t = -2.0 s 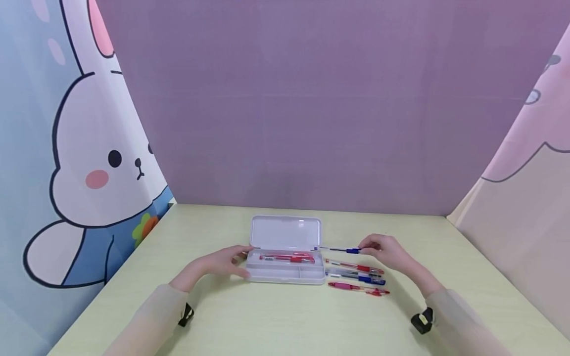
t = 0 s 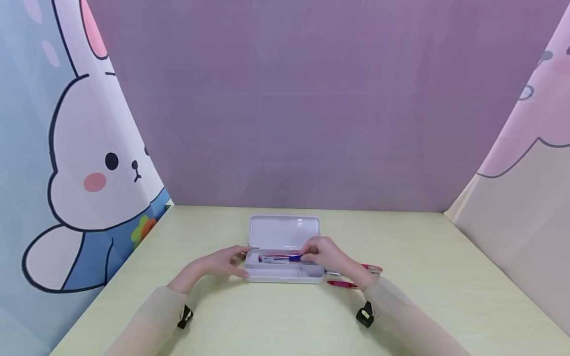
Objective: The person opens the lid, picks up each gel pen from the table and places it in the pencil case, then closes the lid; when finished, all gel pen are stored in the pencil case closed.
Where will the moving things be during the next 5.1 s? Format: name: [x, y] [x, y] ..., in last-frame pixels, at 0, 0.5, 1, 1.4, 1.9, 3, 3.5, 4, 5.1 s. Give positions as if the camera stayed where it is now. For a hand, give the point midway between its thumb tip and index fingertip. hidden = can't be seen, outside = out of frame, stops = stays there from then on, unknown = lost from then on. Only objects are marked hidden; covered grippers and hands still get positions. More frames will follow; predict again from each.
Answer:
right hand: [299, 257] [299, 261] [301, 262] [301, 258] [304, 256] [336, 248] [355, 251] [363, 255] [366, 266]

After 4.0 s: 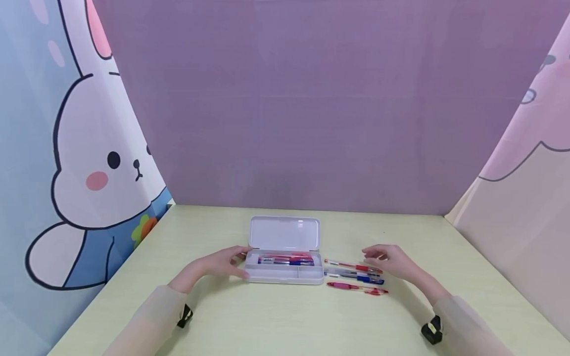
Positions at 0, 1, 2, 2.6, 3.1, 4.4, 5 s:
red gel pen with clear barrel: [354, 266] [353, 266] [354, 260] [344, 252] [332, 248] [297, 250] [287, 258]
right hand: [362, 257] [365, 268] [369, 261] [359, 255] [348, 250] [312, 250] [301, 258]

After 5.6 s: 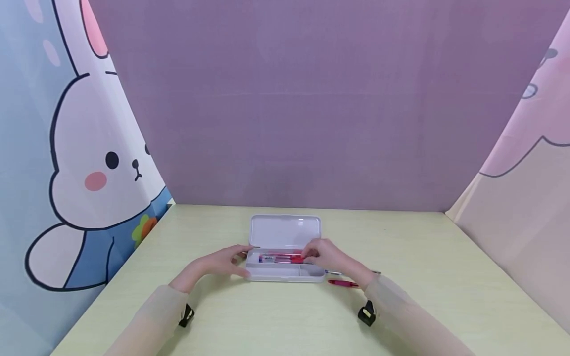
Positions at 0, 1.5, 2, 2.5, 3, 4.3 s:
right hand: [302, 260] [303, 262] [302, 262] [304, 259] [316, 250] [355, 255]

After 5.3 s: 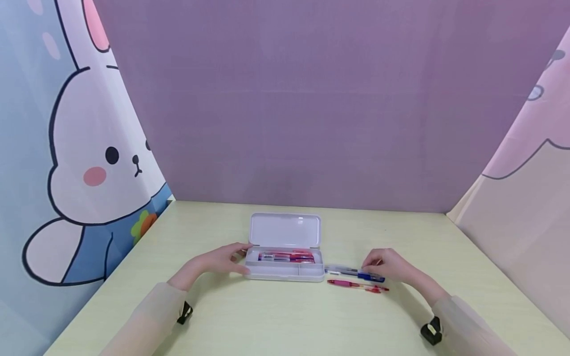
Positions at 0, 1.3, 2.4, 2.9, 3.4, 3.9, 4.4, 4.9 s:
clear gray gel pen: [352, 270] [353, 264] [325, 243] [303, 246] [287, 248] [284, 251] stops
right hand: [361, 270] [367, 266] [338, 246] [317, 246] [304, 248] [298, 248] stops

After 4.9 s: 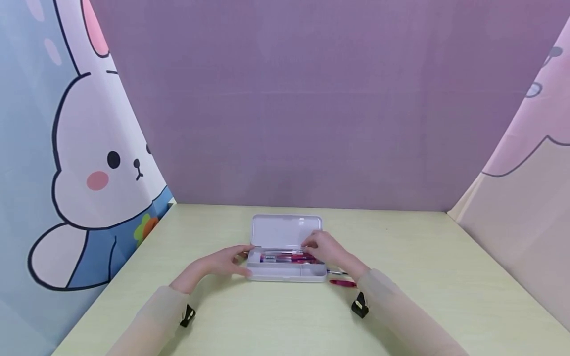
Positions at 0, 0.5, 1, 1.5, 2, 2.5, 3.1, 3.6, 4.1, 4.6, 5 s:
blue gel pen: [344, 274] [344, 274] [344, 274] [344, 274] [344, 274] [344, 274] [359, 281] [359, 278] [358, 275] [360, 265] [348, 255]
right hand: [300, 250] [307, 245] [315, 246] [328, 247] [344, 253] [360, 262] [366, 274] [367, 277] [368, 276] [374, 266] [366, 258]

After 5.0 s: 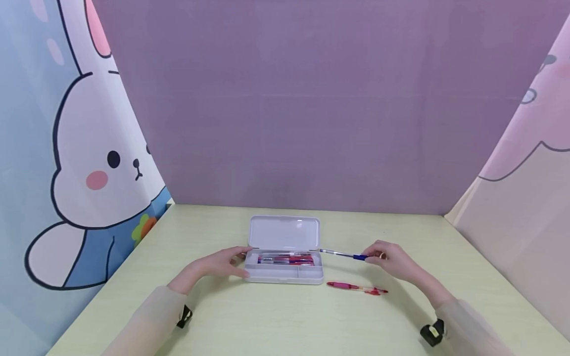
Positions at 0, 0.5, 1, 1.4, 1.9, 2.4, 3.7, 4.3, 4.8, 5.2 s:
blue gel pen: [345, 254] [332, 251] [316, 250] [304, 252] [292, 254] stops
right hand: [363, 260] [347, 253] [332, 250] [320, 250] [307, 252] [301, 254] [303, 254] [310, 251] [323, 253] [334, 257]

